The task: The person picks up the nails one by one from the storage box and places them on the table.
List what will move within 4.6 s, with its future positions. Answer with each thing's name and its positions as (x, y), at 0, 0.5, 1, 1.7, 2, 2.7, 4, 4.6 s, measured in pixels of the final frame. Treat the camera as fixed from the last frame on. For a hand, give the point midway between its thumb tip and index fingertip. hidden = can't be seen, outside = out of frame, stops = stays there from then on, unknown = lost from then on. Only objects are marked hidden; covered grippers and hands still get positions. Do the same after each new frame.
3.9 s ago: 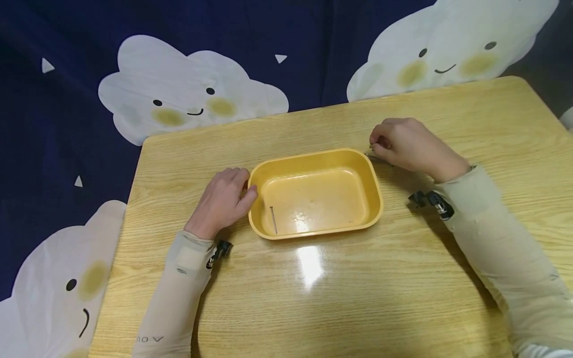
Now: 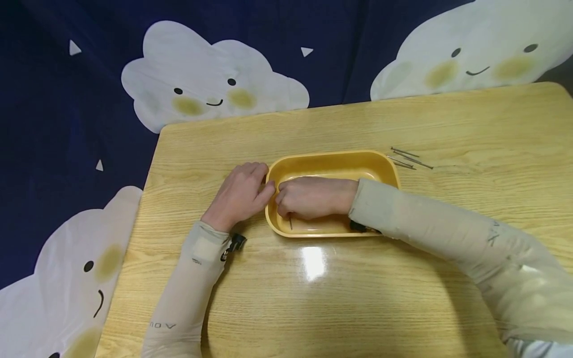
thin metal nail: (290, 219) (291, 219) (290, 223) hidden hidden hidden (301, 198) (313, 187)
right hand: (294, 214) (294, 215) (296, 218) (297, 218) (296, 216) (297, 214) (309, 196) (322, 186)

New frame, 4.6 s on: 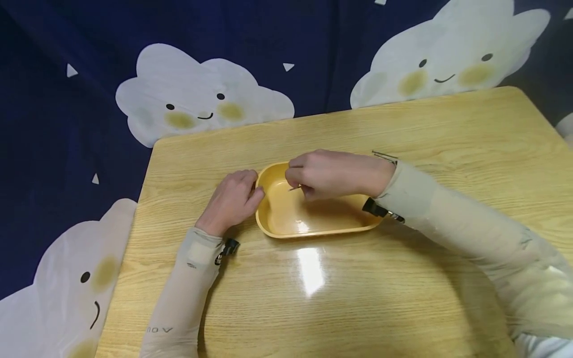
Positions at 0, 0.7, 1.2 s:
thin metal nail: (297, 187) (311, 180) (330, 169)
right hand: (305, 187) (322, 178) (338, 169)

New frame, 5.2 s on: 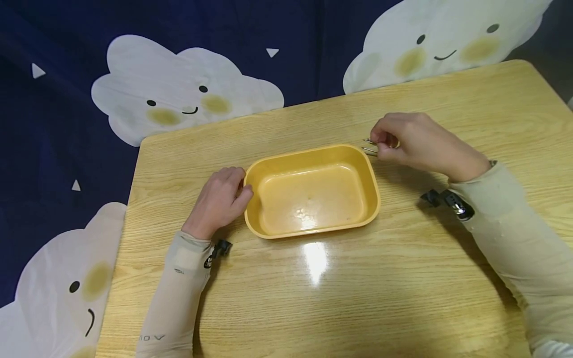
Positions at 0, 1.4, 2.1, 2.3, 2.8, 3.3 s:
right hand: (380, 145) (377, 153) (378, 157) stops

